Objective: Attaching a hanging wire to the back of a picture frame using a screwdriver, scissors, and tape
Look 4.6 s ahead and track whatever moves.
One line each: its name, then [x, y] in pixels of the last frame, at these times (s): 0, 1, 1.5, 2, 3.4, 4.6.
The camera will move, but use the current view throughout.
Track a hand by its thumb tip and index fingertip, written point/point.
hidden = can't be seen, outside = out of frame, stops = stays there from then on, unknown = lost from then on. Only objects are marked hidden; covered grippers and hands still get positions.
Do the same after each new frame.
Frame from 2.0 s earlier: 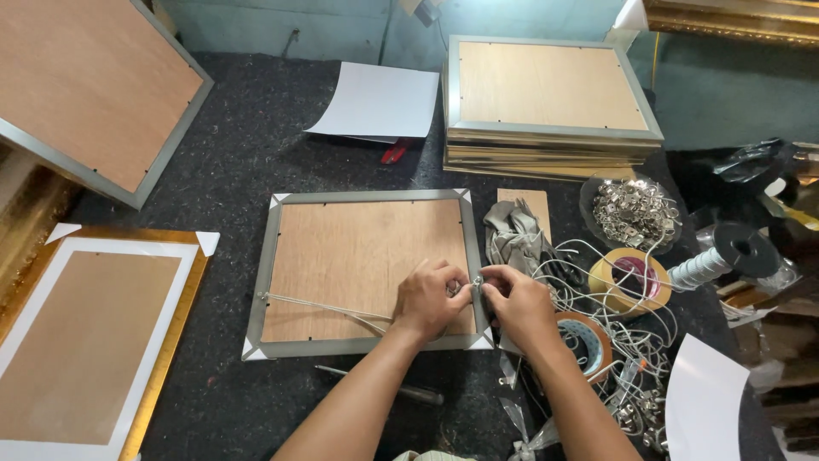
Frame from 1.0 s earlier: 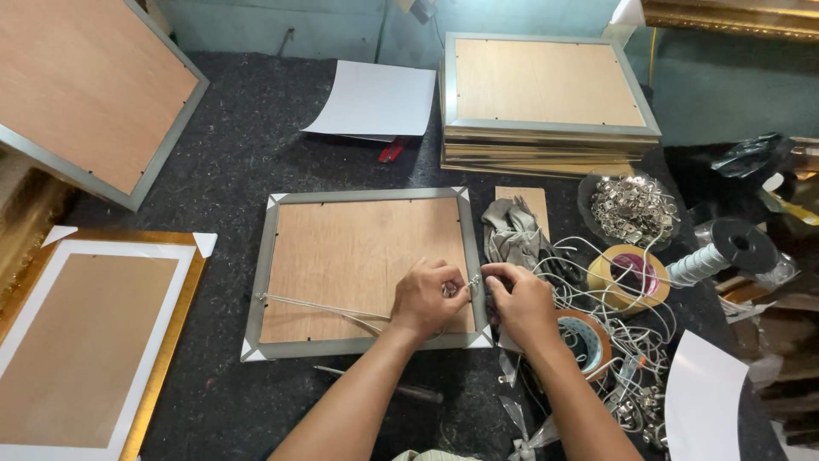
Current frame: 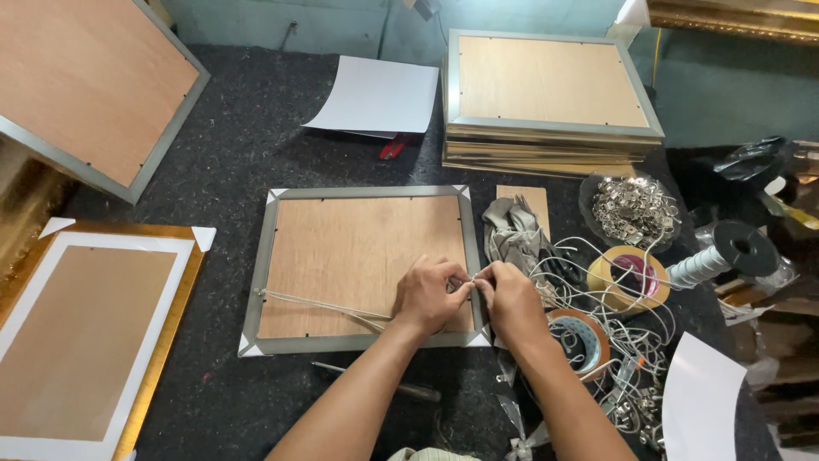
white hanging cord: [377, 316] [379, 287] [372, 295] [346, 302] [356, 299] [354, 300]
left hand: [471, 286]/[465, 285] [390, 308]/[372, 273] [376, 317]/[372, 288] [389, 317]/[387, 308] [423, 302]/[423, 293] [426, 298]/[429, 295]
right hand: [478, 282]/[481, 282] [509, 310]/[511, 292] [432, 304]/[437, 314] [424, 303]/[434, 290] [431, 304]/[422, 295] [420, 306]/[440, 289]

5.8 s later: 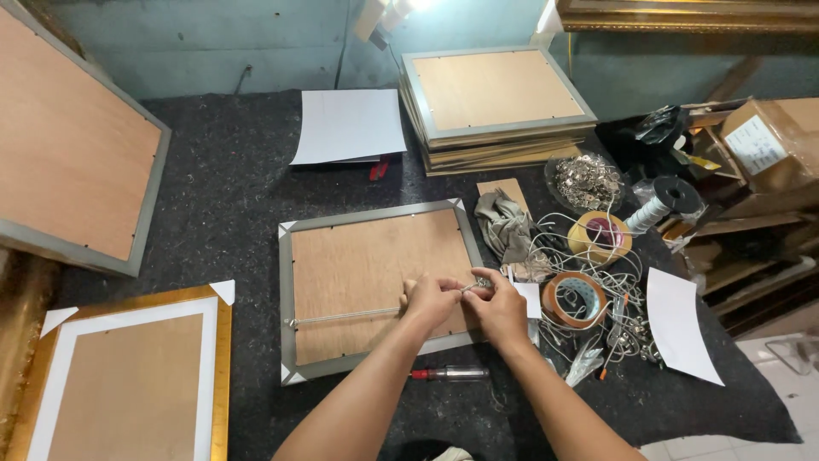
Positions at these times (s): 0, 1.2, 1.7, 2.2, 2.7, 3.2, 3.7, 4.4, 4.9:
left hand: [458, 298]/[461, 287] [457, 295]/[457, 288] [451, 301]/[450, 300] [449, 293]/[449, 291] [458, 290]/[448, 298] [457, 296]/[444, 312] [439, 304]/[452, 302] [444, 301]/[442, 298] [450, 300]/[441, 301]
right hand: [467, 293]/[472, 269] [459, 300]/[467, 287] [476, 300]/[477, 294] [504, 283]/[513, 271] [496, 278]/[503, 277] [500, 268]/[504, 270] [468, 295]/[465, 295] [471, 293]/[464, 258] [474, 295]/[471, 271]

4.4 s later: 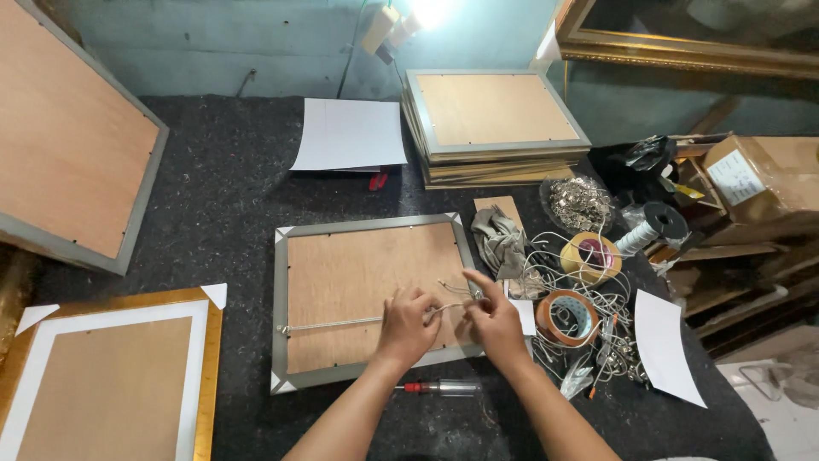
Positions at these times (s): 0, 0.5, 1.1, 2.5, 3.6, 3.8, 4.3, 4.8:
black-handled scissors: hidden hidden [538, 257] [471, 326] [459, 311] stops
left hand: [441, 315]/[439, 312] [447, 315]/[439, 315] [458, 304]/[463, 277] [439, 290]/[438, 294] stops
right hand: [469, 308]/[463, 273] [470, 310]/[468, 287] [546, 246]/[543, 247] [482, 332]/[469, 362] [464, 312]/[460, 346] stops

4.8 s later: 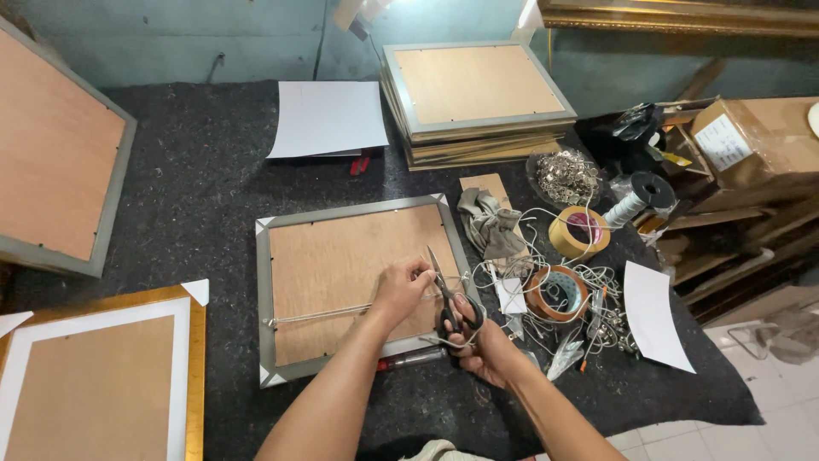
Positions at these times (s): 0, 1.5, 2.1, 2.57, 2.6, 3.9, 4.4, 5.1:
black-handled scissors: [447, 292] [464, 306] [520, 241] [534, 237] stops
orange-brown tape roll: [555, 293] [555, 293] [557, 296] [559, 299] [557, 298] [539, 300] [487, 283] [480, 283]
left hand: [432, 274]/[433, 279] [423, 266]/[422, 274] [442, 279]/[442, 269] [441, 290]/[443, 276] [441, 291]/[444, 277] [524, 312]/[524, 304] [506, 310]/[507, 286] [461, 269]/[477, 260]
right hand: [456, 296]/[449, 327] [450, 309]/[455, 313] [515, 260]/[511, 256] [547, 287]/[555, 278] [541, 291]/[555, 286] [557, 284]/[548, 278] [508, 307]/[501, 274] [504, 299]/[493, 292]

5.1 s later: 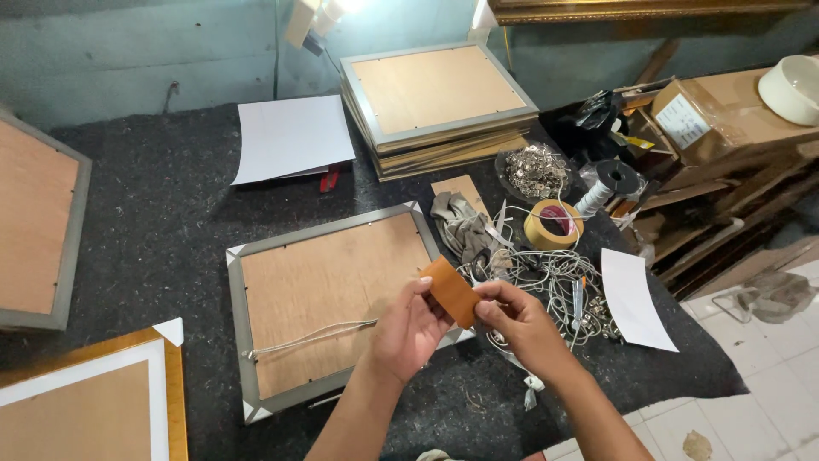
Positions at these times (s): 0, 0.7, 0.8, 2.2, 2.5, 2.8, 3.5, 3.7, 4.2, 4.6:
orange-brown tape roll: [450, 292] [466, 292] [463, 289] [440, 292] [440, 295] [442, 299] [430, 298] [431, 296] [436, 296] [429, 300]
left hand: [430, 280]/[446, 268] [471, 322]/[469, 287] [463, 323]/[465, 287] [457, 324]/[447, 297] [459, 323]/[449, 301] [462, 323]/[454, 304] [452, 321]/[441, 300] [453, 319]/[442, 299] [459, 319]/[448, 300] [453, 319]/[441, 309]
right hand: [476, 306]/[466, 299] [482, 316]/[484, 279] [475, 320]/[481, 272] [475, 302]/[472, 260] [479, 296]/[472, 262] [480, 303]/[474, 273] [465, 320]/[476, 299] [466, 315]/[473, 302] [473, 297]/[474, 268] [468, 302]/[468, 285]

